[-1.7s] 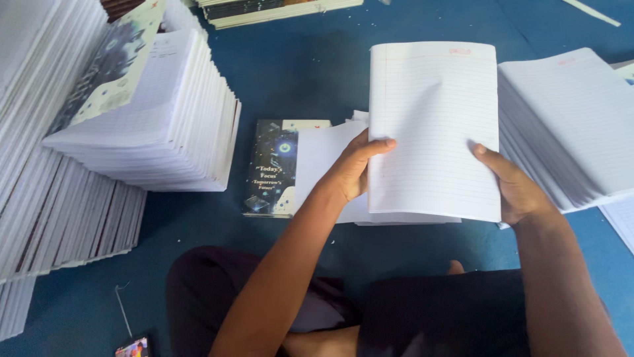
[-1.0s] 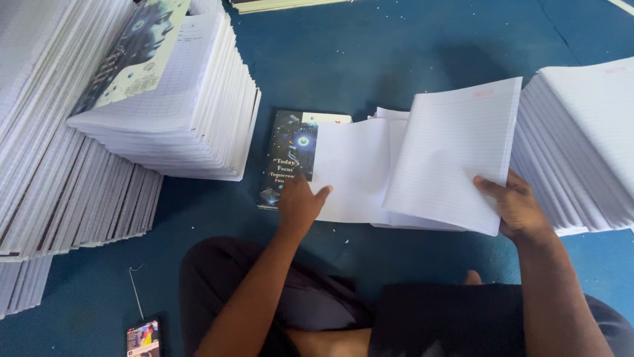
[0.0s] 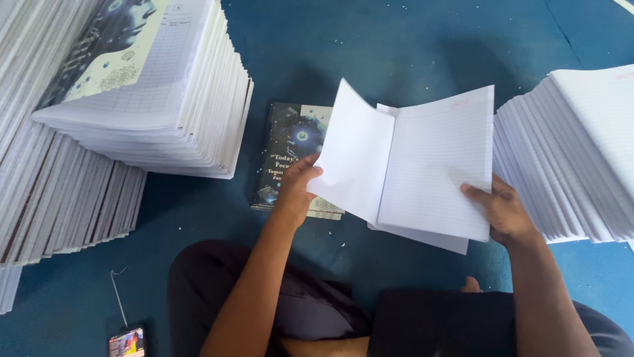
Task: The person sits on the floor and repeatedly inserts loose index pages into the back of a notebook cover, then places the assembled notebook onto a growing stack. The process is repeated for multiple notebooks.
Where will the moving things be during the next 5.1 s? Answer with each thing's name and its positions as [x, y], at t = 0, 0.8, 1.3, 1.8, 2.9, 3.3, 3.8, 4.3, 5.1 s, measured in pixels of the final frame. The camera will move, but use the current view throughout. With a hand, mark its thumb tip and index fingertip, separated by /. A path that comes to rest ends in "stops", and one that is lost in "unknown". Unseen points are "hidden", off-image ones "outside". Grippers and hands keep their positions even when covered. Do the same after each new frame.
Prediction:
bundle of ruled white pages: [438, 167] [480, 161] [422, 97] [405, 172] [401, 175] [400, 180] [396, 184] [400, 187] [411, 182]
folded white index sheet: [359, 159] [419, 170] [407, 179] [400, 176] [397, 176] [396, 180] [394, 184] [397, 187] [408, 182]
left hand: [320, 169]/[326, 156] [366, 176]/[365, 161] [359, 173]/[359, 157] [349, 166]/[356, 154] [348, 166]/[359, 165] [360, 176]/[367, 173] [367, 176]/[378, 172] [362, 177]/[370, 173] [322, 216]/[315, 173]
right hand: [465, 186]/[472, 175] [463, 187]/[457, 179] [449, 188]/[441, 180] [449, 192]/[435, 180] [442, 195]/[437, 184] [427, 200]/[435, 189] [460, 174]/[431, 180] [449, 186]/[430, 182] [427, 193]/[433, 174]

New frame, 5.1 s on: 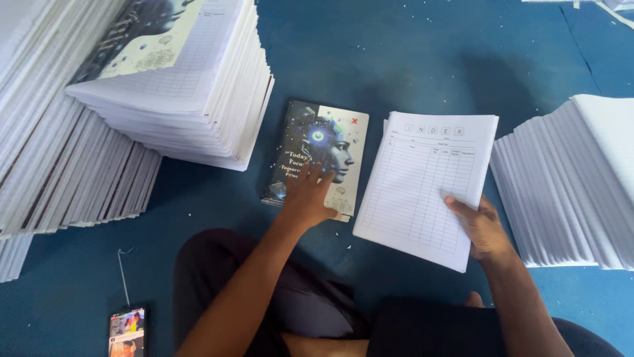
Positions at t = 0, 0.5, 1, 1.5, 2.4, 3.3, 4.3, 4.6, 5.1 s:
bundle of ruled white pages: [428, 188] [433, 190] [435, 192] [430, 188] [373, 151] [337, 83] [351, 233] [359, 235] [352, 236]
folded white index sheet: [426, 188] [432, 190] [435, 192] [428, 188] [360, 184] hidden hidden hidden hidden
notebook cover with blue face print: [317, 159] [315, 163] [315, 158] [307, 137] [307, 140] [335, 166] [340, 154] [342, 156] [335, 158]
left hand: [335, 215]/[331, 172] [318, 218]/[322, 195] [307, 178]/[304, 182] [292, 163]/[284, 162] [318, 185]/[320, 159] [279, 162]/[274, 140] [287, 165]/[281, 138] [293, 165]/[302, 159] [295, 167]/[300, 161]
right hand: [444, 200]/[450, 183] [451, 201]/[457, 186] [451, 204]/[457, 189] [445, 201]/[449, 185] [355, 166]/[358, 156] [368, 171]/[368, 161] [377, 177]/[376, 168] [386, 173]/[384, 163] [390, 156]/[382, 146]

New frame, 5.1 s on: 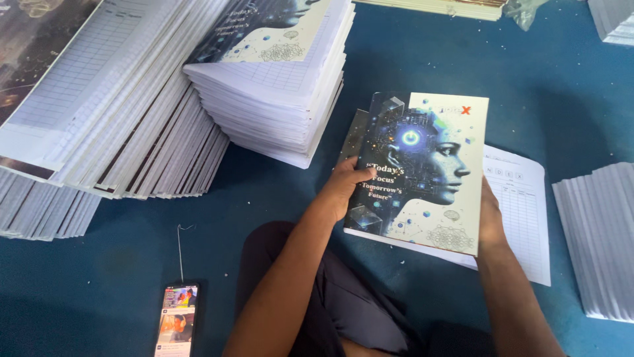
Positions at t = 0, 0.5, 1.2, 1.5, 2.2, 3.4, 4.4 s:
bundle of ruled white pages: [421, 250] [407, 244] [363, 64] [292, 34] hidden hidden hidden
notebook cover with blue face print: [420, 171] [418, 176] outside outside [275, 17] [277, 9] [277, 9]
left hand: [375, 172]/[378, 166] [367, 159]/[377, 162] [344, 139]/[362, 148] [342, 139]/[361, 148] [346, 138]/[360, 147] [353, 152]/[359, 157] [410, 194]/[412, 186]
right hand: [477, 178]/[464, 166] [460, 191]/[452, 174] outside outside [311, 19]/[309, 23] [357, 21]/[352, 44] [483, 207]/[495, 201]

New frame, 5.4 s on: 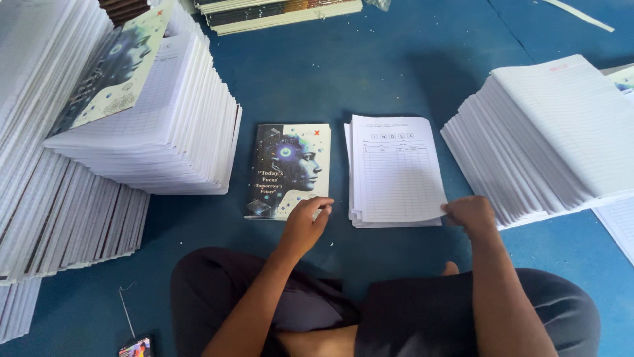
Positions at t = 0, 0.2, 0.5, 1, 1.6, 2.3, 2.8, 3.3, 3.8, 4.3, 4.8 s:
folded white index sheet: [396, 169] [400, 166] [398, 162] [409, 169] [373, 167] [382, 173] stops
bundle of ruled white pages: [570, 121] [570, 121] [570, 121] [570, 121] [570, 121] [570, 121] [575, 120] [572, 124] [537, 146] [501, 147] [437, 124]
left hand: [329, 208]/[332, 200] [359, 208]/[358, 198] [413, 210]/[403, 184] [389, 190]/[385, 177] [303, 189]/[303, 196] [315, 193]/[307, 190] [386, 174]/[385, 174] [464, 144]/[471, 154] [495, 147]/[505, 155] [452, 152]/[452, 146] [383, 135]/[388, 137]
right hand: [443, 205]/[449, 214] [444, 191]/[443, 197] [428, 185]/[426, 186] [416, 183]/[421, 185] [445, 191]/[452, 194] [465, 174]/[477, 163] [551, 159]/[567, 140] [514, 148]/[530, 132] [482, 175]/[491, 164] [532, 149]/[578, 147] [464, 153]/[464, 138]

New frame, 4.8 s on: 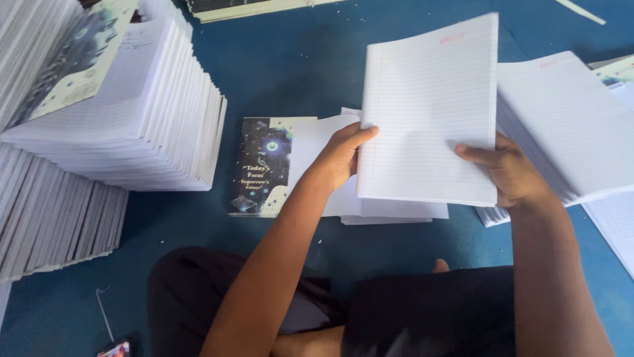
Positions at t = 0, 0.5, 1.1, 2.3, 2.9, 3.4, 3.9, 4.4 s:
folded white index sheet: [332, 169] [332, 169] [340, 161] [385, 146] [380, 142] [378, 142] [374, 144] [366, 149]
bundle of ruled white pages: [429, 117] [414, 137] [405, 143] [398, 140] [386, 140] [384, 142] [380, 144] [372, 150]
left hand: [374, 128]/[379, 130] [316, 205]/[321, 211] [323, 196]/[323, 202] [338, 152]/[337, 146] [336, 144]/[330, 132] [335, 141]/[333, 126] [331, 140]/[333, 128] [335, 145]/[341, 144]
right hand: [456, 147]/[456, 132] [437, 158]/[443, 146] [427, 163]/[437, 152] [423, 163]/[420, 155] [417, 167]/[414, 158] [415, 166]/[412, 157] [411, 168]/[408, 161] [401, 177]/[394, 170]

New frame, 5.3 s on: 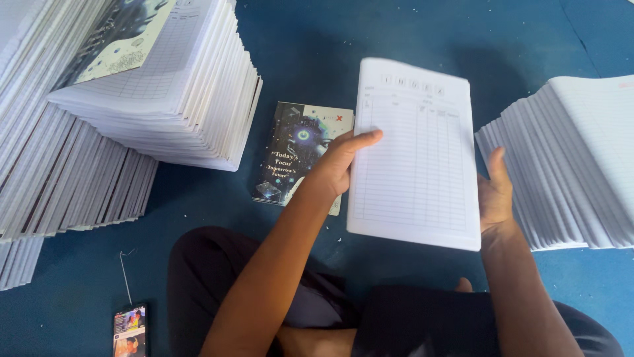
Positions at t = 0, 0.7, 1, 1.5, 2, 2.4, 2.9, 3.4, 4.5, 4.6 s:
folded white index sheet: [414, 155] [402, 177] [401, 178] [403, 180] [405, 181] [405, 169] [343, 155] [353, 198] hidden hidden
bundle of ruled white pages: [415, 155] [404, 177] [403, 177] [405, 180] [407, 181] [407, 169] [346, 154] [359, 175] hidden hidden
notebook cover with blue face print: [302, 154] [302, 154] [305, 156] [306, 153] [301, 142] [290, 126] [279, 119] [309, 142] [322, 152] [322, 152]
left hand: [379, 133]/[384, 132] [332, 184]/[325, 168] [301, 217]/[307, 174] [300, 197]/[304, 185] [285, 169]/[279, 169] [268, 158]/[259, 158] [261, 157]/[257, 139] [310, 203]/[298, 167] [258, 147]/[253, 125] [257, 148]/[254, 127]
right hand: [496, 153]/[444, 162] [422, 184]/[427, 172] [421, 185]/[426, 172] [422, 186]/[431, 174] [422, 188]/[429, 174] [419, 181]/[424, 171] [353, 162]/[363, 152] [345, 152]/[344, 144] [352, 158]/[351, 150] [353, 159]/[352, 151]

